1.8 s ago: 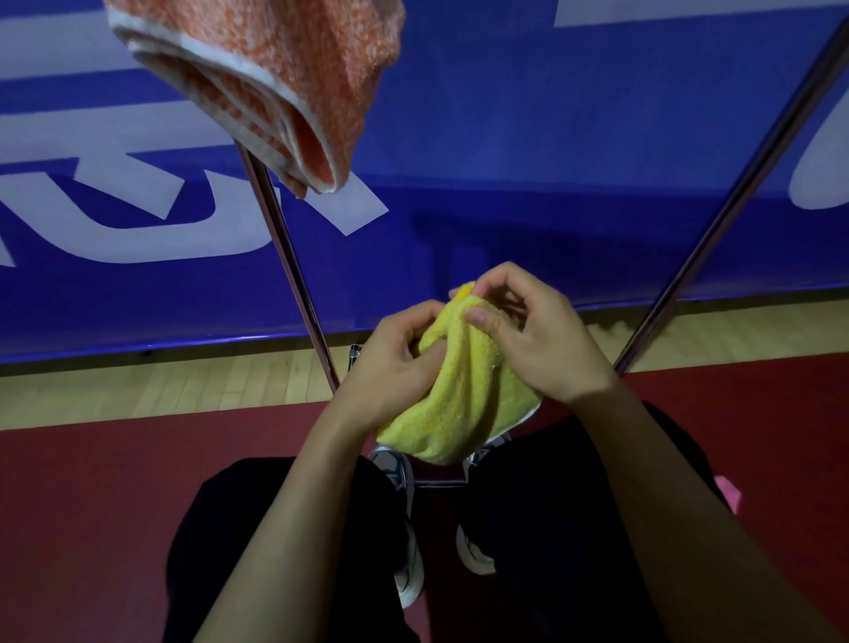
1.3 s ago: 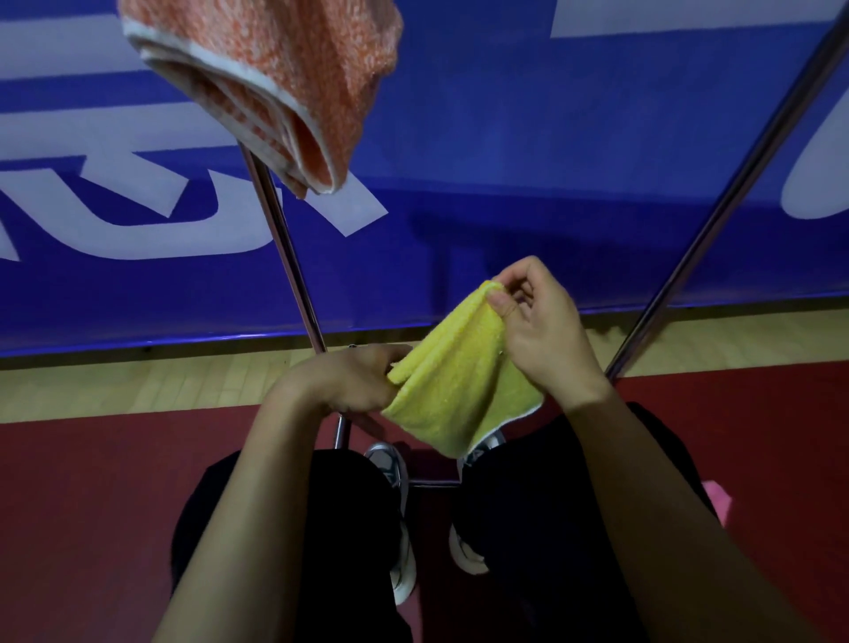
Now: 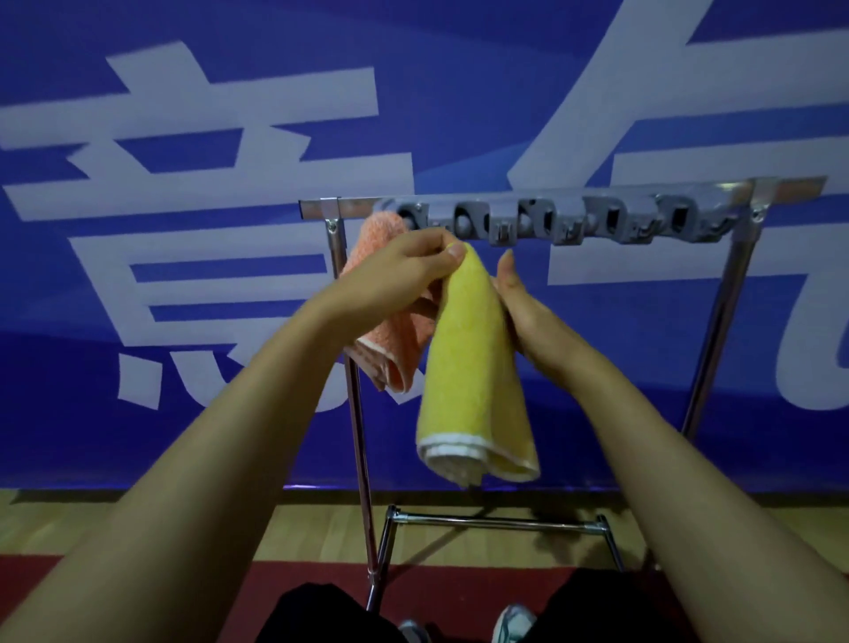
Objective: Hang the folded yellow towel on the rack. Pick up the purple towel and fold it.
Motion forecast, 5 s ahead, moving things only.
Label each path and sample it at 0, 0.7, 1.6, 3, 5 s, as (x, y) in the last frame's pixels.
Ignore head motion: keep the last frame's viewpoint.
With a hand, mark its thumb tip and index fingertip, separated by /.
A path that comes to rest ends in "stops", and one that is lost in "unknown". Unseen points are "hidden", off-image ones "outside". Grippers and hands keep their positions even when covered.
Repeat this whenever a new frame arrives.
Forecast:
yellow towel: (474, 371) (429, 318) (418, 325) (447, 324) hidden
left hand: (461, 251)/(461, 275) (451, 203)/(429, 214) (452, 218)/(421, 216) (452, 221)/(444, 233) (681, 608)/(656, 624)
right hand: (495, 252)/(442, 283) (465, 255)/(457, 277) (458, 280)/(448, 302) (467, 291)/(448, 315) unknown

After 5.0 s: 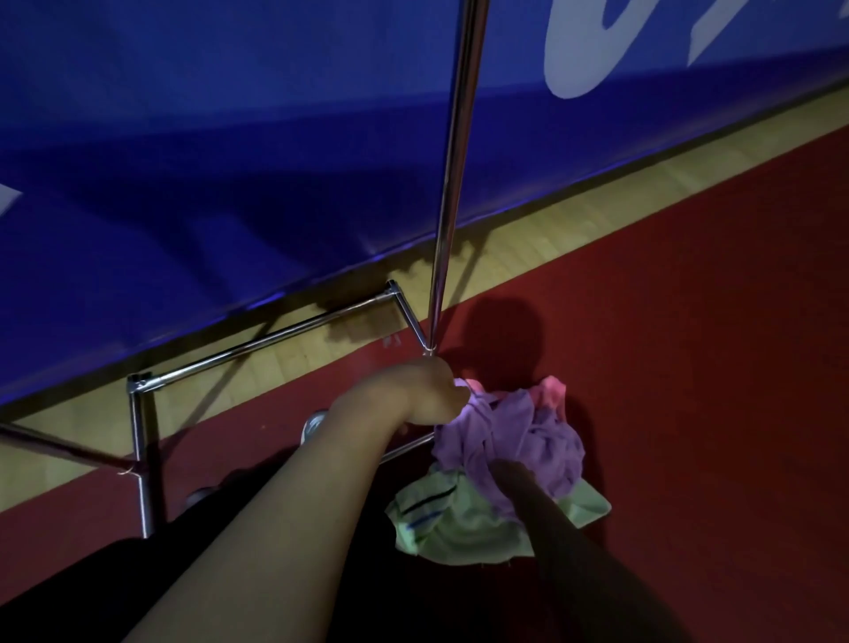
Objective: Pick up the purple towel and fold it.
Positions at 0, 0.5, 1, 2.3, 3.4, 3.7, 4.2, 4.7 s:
purple towel: (501, 437) (508, 437) (500, 437) outside (77, 453) (68, 445) (95, 428) (81, 497)
left hand: (463, 387)/(440, 413) (462, 390)/(439, 410) (473, 393)/(448, 418) outside outside outside outside outside/(22, 436)

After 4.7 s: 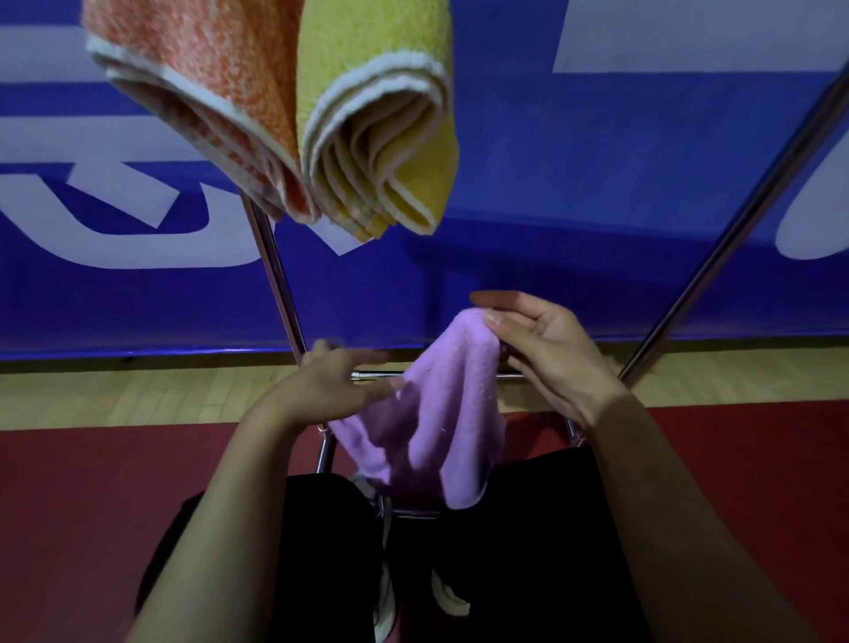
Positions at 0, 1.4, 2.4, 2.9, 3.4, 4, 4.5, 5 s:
purple towel: (435, 414) (411, 407) (412, 436) (390, 393) (442, 425) (427, 417) (439, 411) (430, 413)
left hand: (408, 379)/(392, 370) (391, 303)/(391, 335) (448, 374)/(410, 403) (364, 320)/(371, 352) (453, 387)/(449, 379) (449, 351)/(453, 341) (445, 340)/(450, 347) (436, 335)/(443, 344)
right hand: (488, 319)/(473, 302) (439, 422)/(453, 411) (438, 355)/(452, 364) (458, 360)/(484, 377) (447, 369)/(446, 373) (472, 321)/(456, 326) (453, 324)/(442, 324) (452, 327)/(428, 329)

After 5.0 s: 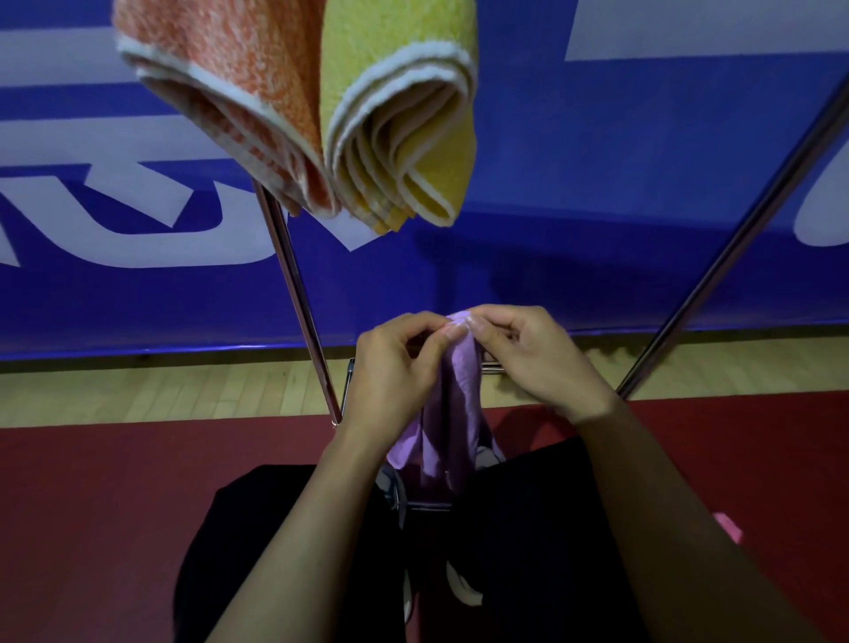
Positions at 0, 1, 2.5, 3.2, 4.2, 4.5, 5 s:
purple towel: (448, 404) (446, 410) (408, 422) (457, 419) (412, 397) (410, 387) (417, 408)
left hand: (453, 327)/(461, 336) (457, 322)/(451, 333) (349, 293)/(344, 340) (475, 383)/(465, 371) (406, 329)/(395, 336) (417, 322)/(414, 326) (426, 326)/(414, 338)
right hand: (469, 319)/(445, 321) (461, 336)/(446, 324) (469, 359)/(472, 378) (459, 355)/(442, 357) (474, 346)/(465, 354) (483, 322)/(472, 319) (458, 318)/(437, 326)

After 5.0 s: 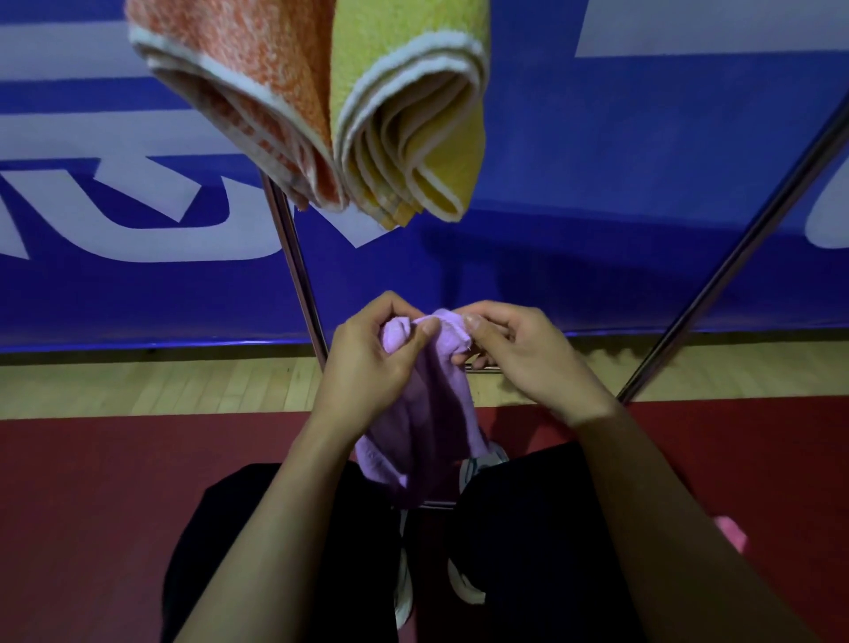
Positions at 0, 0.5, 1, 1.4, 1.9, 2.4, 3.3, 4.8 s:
purple towel: (422, 404) (426, 413) (426, 400) (447, 389) (454, 390) (442, 356) (450, 403) (423, 393)
left hand: (431, 322)/(419, 334) (438, 322)/(403, 342) (380, 288)/(382, 317) (346, 326)/(334, 348) (329, 306)/(338, 334) (295, 272)/(326, 306) (452, 317)/(458, 348) (392, 322)/(402, 341)
right hand: (464, 314)/(442, 322) (443, 335)/(437, 329) (497, 311)/(495, 316) (578, 309)/(571, 311) (608, 314)/(598, 319) (601, 305)/(591, 316) (470, 322)/(467, 326) (449, 392)/(472, 295)

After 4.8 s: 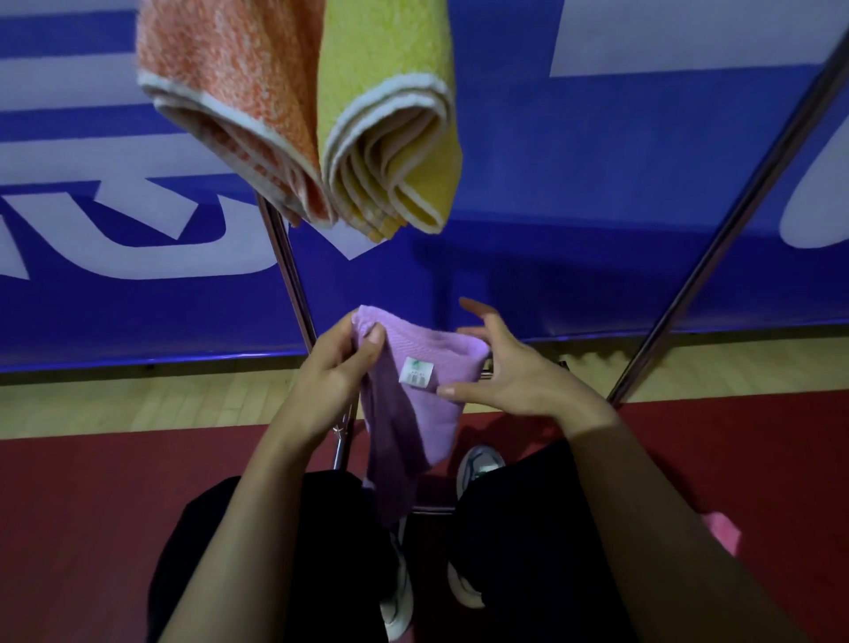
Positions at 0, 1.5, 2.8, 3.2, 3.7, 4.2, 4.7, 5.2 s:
purple towel: (414, 395) (436, 392) (445, 389) (443, 390) (480, 401) (432, 403) (444, 369) (441, 417)
left hand: (382, 328)/(392, 346) (379, 309)/(384, 335) (389, 341)/(372, 333) (404, 354)/(402, 325) (418, 352)/(431, 311) (444, 398)/(487, 325) (437, 335)/(425, 322) (430, 320)/(426, 332)
right hand: (438, 393)/(459, 301) (468, 331)/(490, 341) (489, 306)/(488, 318) (488, 340)/(483, 328) (486, 335)/(473, 320) (449, 313)/(442, 331) (446, 318)/(444, 341) (438, 332)/(445, 358)

